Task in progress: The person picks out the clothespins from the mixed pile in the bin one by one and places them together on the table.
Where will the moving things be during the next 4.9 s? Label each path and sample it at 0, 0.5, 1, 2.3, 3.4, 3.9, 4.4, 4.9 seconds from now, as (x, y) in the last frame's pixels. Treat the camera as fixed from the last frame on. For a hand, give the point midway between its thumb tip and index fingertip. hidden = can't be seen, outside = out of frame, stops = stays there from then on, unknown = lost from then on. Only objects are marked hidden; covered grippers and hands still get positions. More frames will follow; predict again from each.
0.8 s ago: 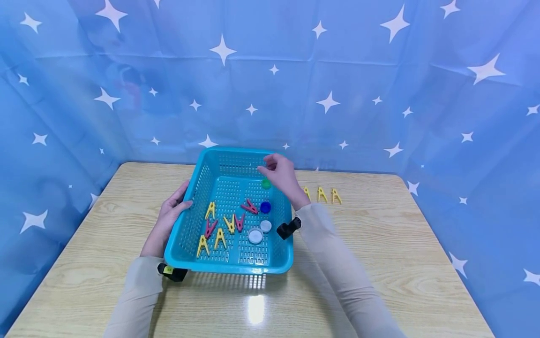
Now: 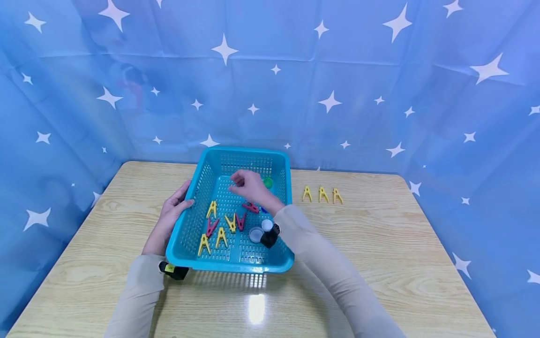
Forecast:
red clothespin: (212, 227) (212, 227) (212, 227) (213, 227) (214, 220) (215, 206) (231, 188) (261, 175)
right hand: (235, 185) (221, 205) (215, 219) (220, 224) (223, 218) (226, 205) (244, 189) (274, 176)

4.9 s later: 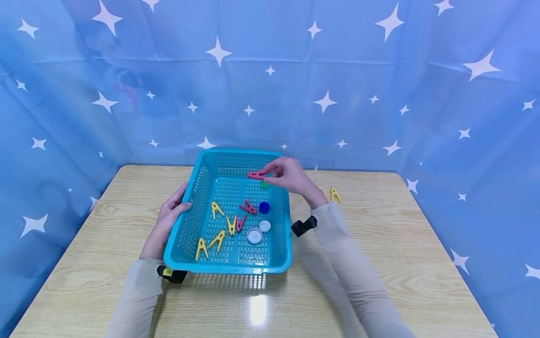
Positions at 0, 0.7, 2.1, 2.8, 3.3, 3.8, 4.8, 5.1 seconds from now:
red clothespin: (257, 176) (309, 164) (353, 193) (349, 195) stops
right hand: (270, 176) (322, 167) (363, 198) (356, 201) (359, 189) (343, 170) (273, 159) (255, 163)

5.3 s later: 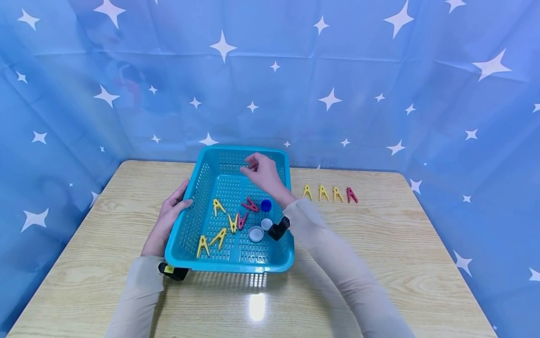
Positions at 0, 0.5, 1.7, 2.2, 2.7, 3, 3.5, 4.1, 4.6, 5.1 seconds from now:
yellow clothespin: (219, 207) (219, 207) (219, 207) (216, 204) (218, 203) (217, 201) (218, 193) (223, 179) (235, 169) (256, 161)
right hand: (249, 166) (231, 179) (218, 207) (219, 207) (223, 206) (227, 206) (225, 194) (229, 180) (241, 170) (262, 162)

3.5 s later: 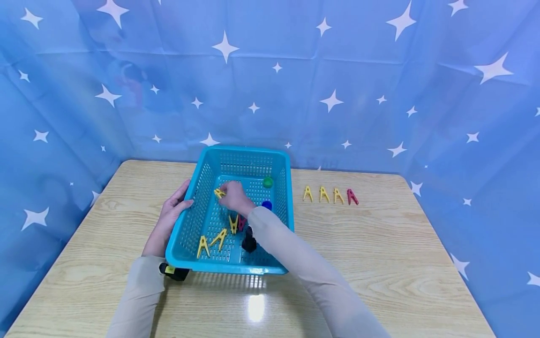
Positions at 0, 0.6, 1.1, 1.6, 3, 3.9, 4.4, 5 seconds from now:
yellow clothespin: (219, 193) (224, 180) (237, 169) (258, 162) (314, 189) (311, 208) stops
right hand: (226, 195) (230, 180) (242, 170) (263, 163) (319, 192) (317, 211) (316, 214) (319, 210)

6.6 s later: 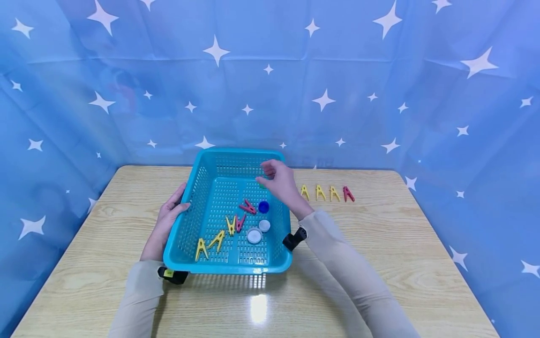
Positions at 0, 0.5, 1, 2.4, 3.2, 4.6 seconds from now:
red clothespin: (248, 207) (248, 207) (248, 207) (248, 207) (249, 210) (228, 204)
right hand: (264, 173) (240, 185) (239, 190) (238, 202) (252, 205) (239, 197)

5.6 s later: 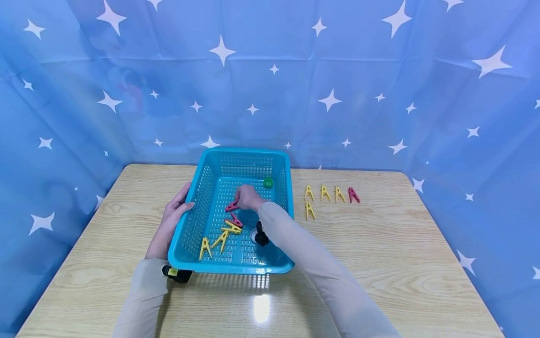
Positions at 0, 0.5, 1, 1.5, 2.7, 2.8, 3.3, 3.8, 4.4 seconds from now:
red clothespin: (232, 206) (232, 202) (230, 194) (230, 179) (259, 163) (262, 163) (286, 167) (318, 175) (334, 193)
right hand: (245, 204) (244, 205) (242, 198) (241, 181) (268, 169) (271, 170) (295, 174) (326, 183) (339, 200)

